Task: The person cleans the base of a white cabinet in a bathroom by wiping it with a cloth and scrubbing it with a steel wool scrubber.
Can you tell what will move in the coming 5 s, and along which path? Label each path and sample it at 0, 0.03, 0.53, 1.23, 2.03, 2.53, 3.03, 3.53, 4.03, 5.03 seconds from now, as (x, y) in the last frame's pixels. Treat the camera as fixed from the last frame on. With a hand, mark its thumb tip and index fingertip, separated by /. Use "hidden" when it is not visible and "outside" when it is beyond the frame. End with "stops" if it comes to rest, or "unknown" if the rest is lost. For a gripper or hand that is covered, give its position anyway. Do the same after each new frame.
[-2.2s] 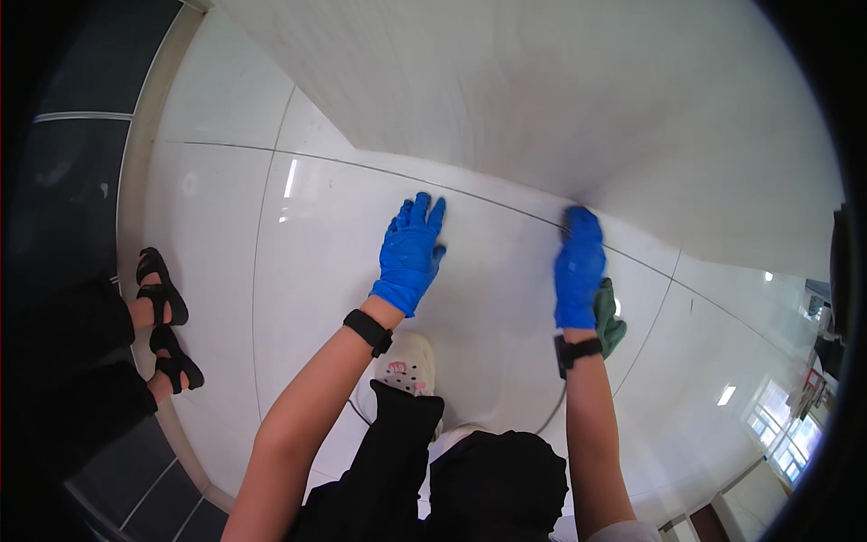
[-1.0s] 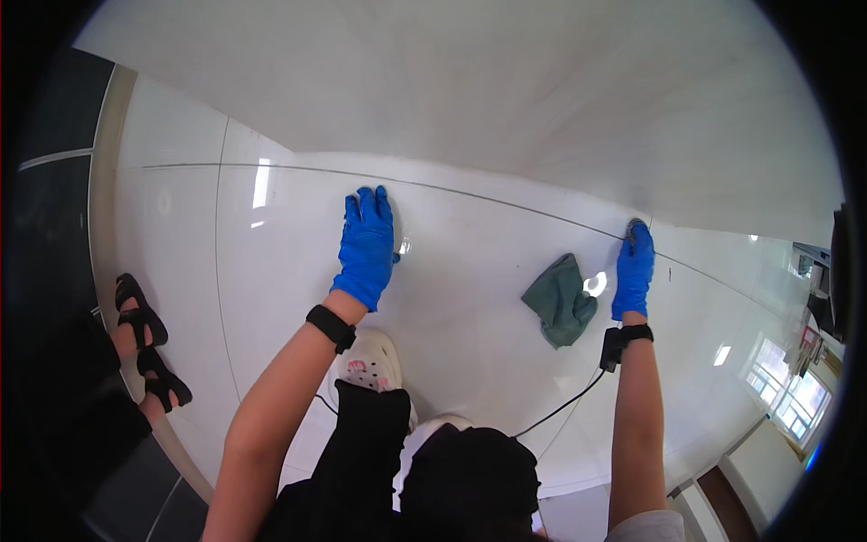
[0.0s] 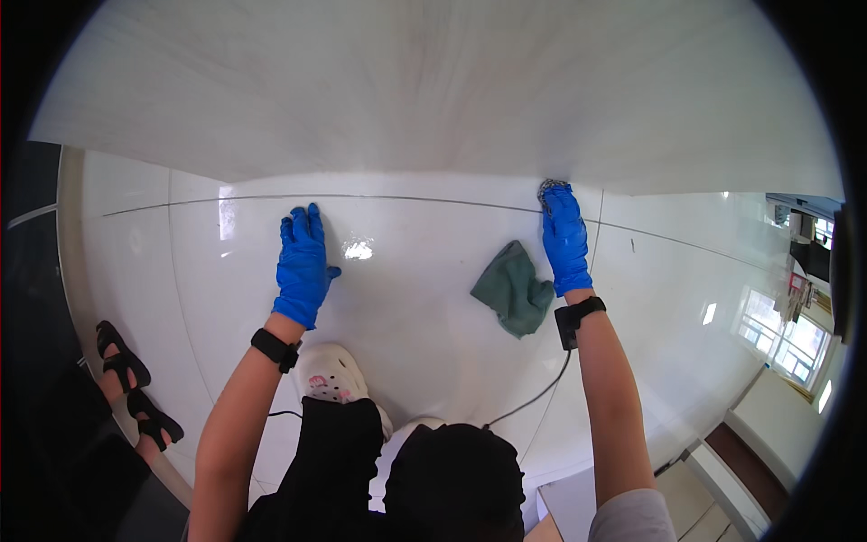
steel wool scrubber: (553, 191) (558, 190) (627, 200) (618, 197) (588, 197) (561, 190) (503, 189) (483, 181) (507, 179) (331, 175)
left hand: (338, 270)/(316, 205) (337, 271)/(315, 206) (341, 268)/(319, 205) (344, 269)/(322, 203) (352, 262)/(328, 197) (352, 264)/(328, 198) (351, 264)/(324, 199) (355, 265)/(329, 200) (359, 262)/(334, 198) (351, 252)/(317, 205)
right hand: (575, 208)/(575, 190) (561, 211)/(560, 191) (618, 209)/(622, 196) (612, 202)/(614, 193) (576, 208)/(584, 188) (540, 195)/(539, 177) (496, 212)/(498, 185) (482, 198)/(479, 174) (502, 197)/(500, 174) (330, 198)/(323, 182)

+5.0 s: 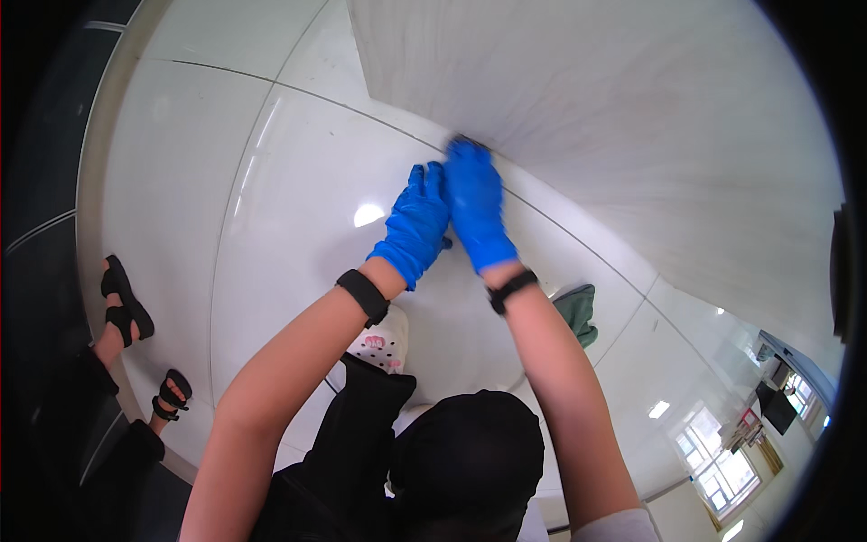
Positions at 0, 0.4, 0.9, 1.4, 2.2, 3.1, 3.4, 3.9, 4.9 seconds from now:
steel wool scrubber: (467, 146) (518, 165) (577, 207) (394, 242) (305, 220) (310, 239) (318, 238) (293, 247) (288, 252)
green cloth: (576, 314) (576, 314) (576, 314) (576, 314) (433, 188) (562, 224) (658, 312) (370, 205) (458, 323)
left hand: (449, 226)/(443, 167) (385, 207)/(373, 172) (352, 217)/(336, 190) (398, 212)/(403, 212) (292, 200)/(298, 193) (299, 218)/(304, 210) (303, 215)/(311, 207) (277, 229)/(283, 220) (274, 237)/(279, 224)
right hand: (456, 167)/(455, 148) (507, 179)/(508, 161) (569, 216)/(574, 205) (428, 283)/(453, 224) (432, 200)/(445, 161) (546, 224)/(546, 198) (670, 303)/(661, 293) (355, 236)/(348, 191) (439, 337)/(453, 301)

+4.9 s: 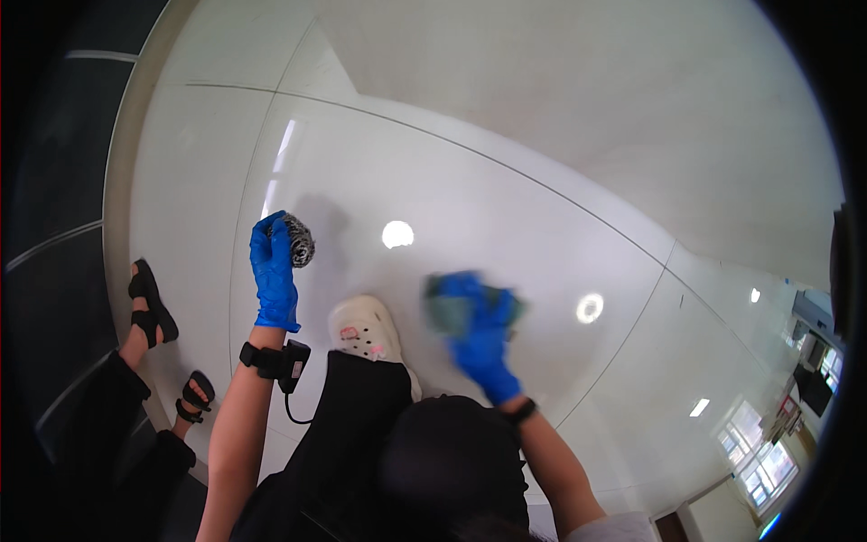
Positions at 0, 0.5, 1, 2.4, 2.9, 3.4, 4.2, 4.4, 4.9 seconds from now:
steel wool scrubber: (295, 241) (309, 228) (316, 232) (336, 217) (337, 215) (341, 219) (351, 65) (426, 105) (489, 139)
green cloth: (469, 306) (670, 292) (460, 332) (670, 261) (494, 221) (647, 298) (567, 232) stops
left hand: (281, 227)/(286, 216) (295, 209)/(302, 199) (301, 215)/(308, 205) (317, 200)/(323, 184) (319, 197)/(328, 185) (314, 204)/(332, 195) (353, 47)/(356, 52) (422, 88)/(432, 92) (489, 127)/(493, 127)
right hand: (453, 324)/(463, 284) (678, 280)/(683, 266) (449, 349)/(430, 324) (678, 255)/(678, 240) (506, 234)/(472, 202) (669, 281)/(674, 264) (562, 244)/(574, 203) stops

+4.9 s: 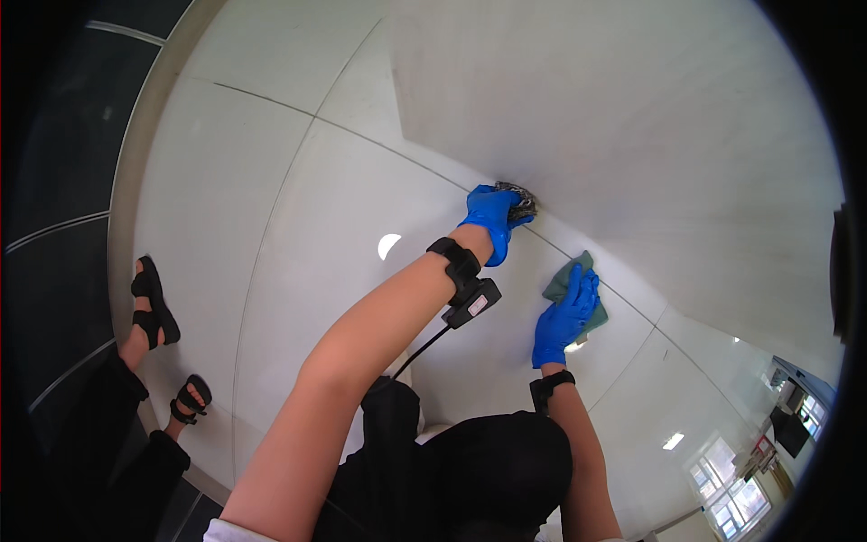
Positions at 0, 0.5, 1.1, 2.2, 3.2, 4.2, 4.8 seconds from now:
steel wool scrubber: (515, 203) (498, 193) (451, 187) (340, 251) (375, 243) (417, 264) (292, 385)
green cloth: (576, 294) (572, 290) (588, 286) (651, 274) (708, 348) (537, 397) outside
left hand: (518, 194)/(519, 191) (499, 185)/(510, 186) (437, 175)/(452, 173) (325, 247)/(332, 237) (346, 240)/(372, 224) (414, 273)/(413, 249) (282, 381)/(298, 361)
right hand: (566, 301)/(579, 267) (562, 297)/(573, 262) (573, 293)/(582, 265) (634, 279)/(624, 259) (697, 342)/(699, 326) (525, 415)/(541, 385) outside/(582, 520)

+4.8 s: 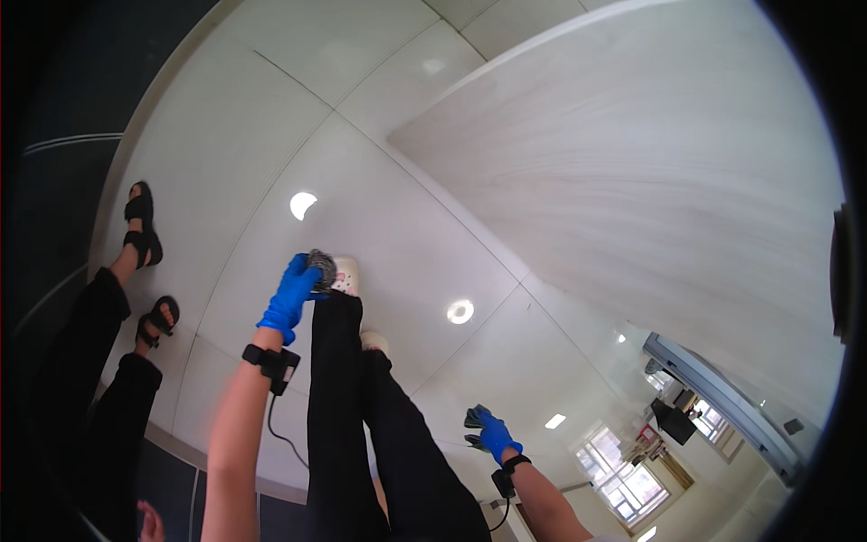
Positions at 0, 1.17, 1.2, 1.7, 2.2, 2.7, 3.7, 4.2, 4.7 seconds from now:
steel wool scrubber: (320, 271) (619, 187) (615, 186) (532, 188) (603, 183) (587, 179) (489, 179) (497, 186) (409, 241)
green cloth: (477, 427) (590, 348) (588, 349) (558, 356) (566, 328) (573, 332) hidden hidden (584, 279)
left hand: (319, 265)/(322, 258) (630, 192)/(595, 172) (629, 191)/(596, 171) (536, 176)/(526, 174) (602, 197)/(579, 178) (598, 185)/(574, 166) (505, 190)/(472, 172) (508, 201)/(482, 179) (416, 246)/(395, 229)
right hand: (472, 431)/(474, 408) (571, 368)/(572, 351) (572, 359)/(571, 343) (563, 360)/(560, 348) (576, 343)/(573, 323) (581, 352)/(581, 335) (569, 367)/(571, 351) (562, 337)/(558, 326) (610, 294)/(600, 266)

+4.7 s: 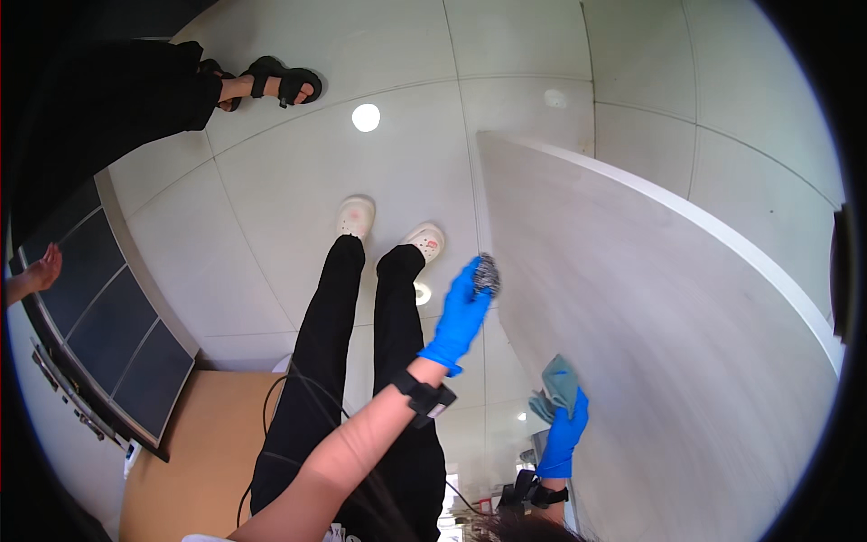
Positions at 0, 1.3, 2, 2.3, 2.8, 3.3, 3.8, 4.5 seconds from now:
steel wool scrubber: (485, 276) (405, 234) (388, 217) (389, 231) (354, 218) (312, 156) (225, 15) outside
green cloth: (555, 388) (547, 223) (612, 294) (524, 161) (543, 275) (528, 317) (459, 239) (479, 224)
left hand: (488, 285)/(483, 258) (400, 237)/(402, 214) (379, 220)/(386, 200) (383, 236)/(387, 212) (321, 211)/(345, 194) (284, 139)/(316, 133) outside outside
right hand: (562, 411)/(571, 389) (535, 207)/(543, 181) (595, 297)/(594, 256) (519, 148)/(519, 134) (520, 267)/(528, 264) (520, 299)/(519, 308) (446, 220)/(448, 227) (470, 197)/(464, 209)

